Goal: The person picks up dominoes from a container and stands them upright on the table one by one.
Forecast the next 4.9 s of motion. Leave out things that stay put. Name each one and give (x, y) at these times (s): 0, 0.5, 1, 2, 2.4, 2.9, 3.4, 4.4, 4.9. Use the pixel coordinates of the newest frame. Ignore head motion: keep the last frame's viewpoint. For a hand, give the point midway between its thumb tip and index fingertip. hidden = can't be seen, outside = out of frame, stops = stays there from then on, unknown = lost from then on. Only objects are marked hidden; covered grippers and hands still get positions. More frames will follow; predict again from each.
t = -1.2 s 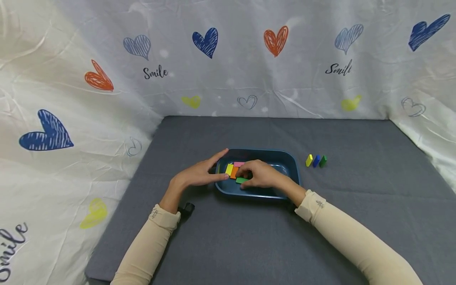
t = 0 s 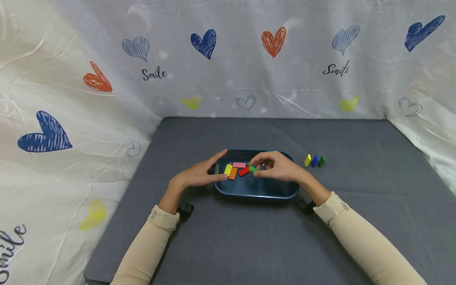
green domino: (253, 169) (273, 156) (309, 147) (331, 158) (329, 161) stops
right hand: (251, 171) (272, 158) (308, 148) (331, 158) (328, 160) (328, 160) (328, 160) (320, 144) (286, 149)

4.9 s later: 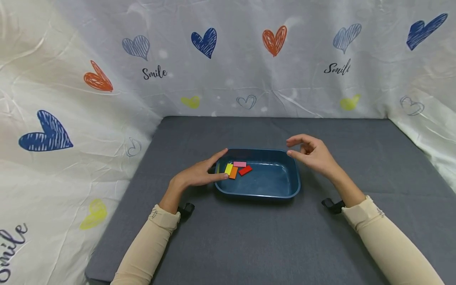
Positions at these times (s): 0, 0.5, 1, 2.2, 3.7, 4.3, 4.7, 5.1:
red domino: (245, 170) (245, 170) (245, 170) (245, 171) (249, 169) (258, 160) (275, 152) (309, 146)
right hand: (287, 149) (266, 155) (251, 162) (243, 174) (246, 171) (257, 161) (274, 151) (309, 143)

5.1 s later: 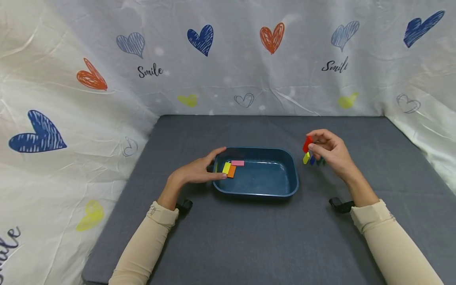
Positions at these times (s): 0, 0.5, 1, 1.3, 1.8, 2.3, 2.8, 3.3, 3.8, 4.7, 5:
red domino: (307, 145) (344, 148) (338, 158) (336, 160) stops
right hand: (307, 142) (344, 147) (338, 157) (336, 157) (334, 157) (333, 158) (335, 157) (328, 140) (277, 137) (236, 160) (234, 162)

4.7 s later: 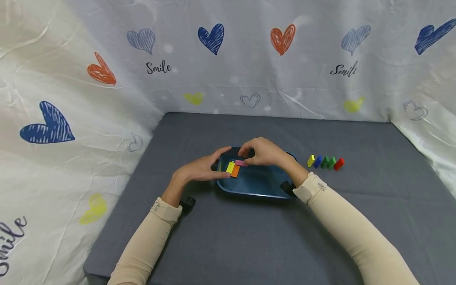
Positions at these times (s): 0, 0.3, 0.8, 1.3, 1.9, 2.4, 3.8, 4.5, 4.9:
right hand: (240, 160) (238, 161) (238, 164) (238, 165) (237, 166) (237, 169) (238, 170) stops

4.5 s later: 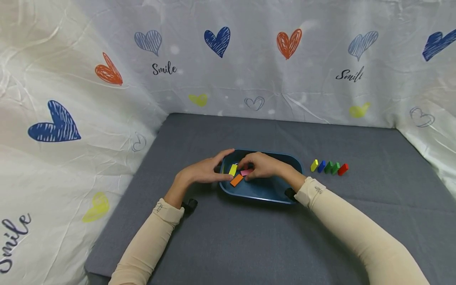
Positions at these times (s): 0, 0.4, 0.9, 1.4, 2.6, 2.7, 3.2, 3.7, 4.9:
pink domino: (246, 173) (246, 173) (245, 172) (246, 163) (315, 149) (323, 149) (361, 156) (354, 171) (352, 170)
right hand: (240, 175) (240, 175) (241, 174) (242, 165) (314, 146) (323, 147) (360, 155) (353, 168) (352, 156)

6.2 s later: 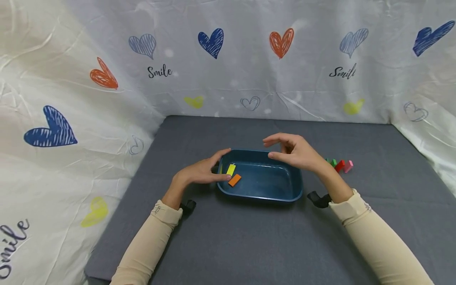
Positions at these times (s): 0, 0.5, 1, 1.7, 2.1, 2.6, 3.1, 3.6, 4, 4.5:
orange domino: (234, 180) (234, 180) (234, 180) (234, 180) (234, 180) (233, 180) (234, 181) (233, 174) (242, 157) (285, 141)
right hand: (266, 149) (253, 157) (246, 158) (230, 170) (230, 179) (229, 183) (229, 184) (230, 176) (242, 158) (284, 140)

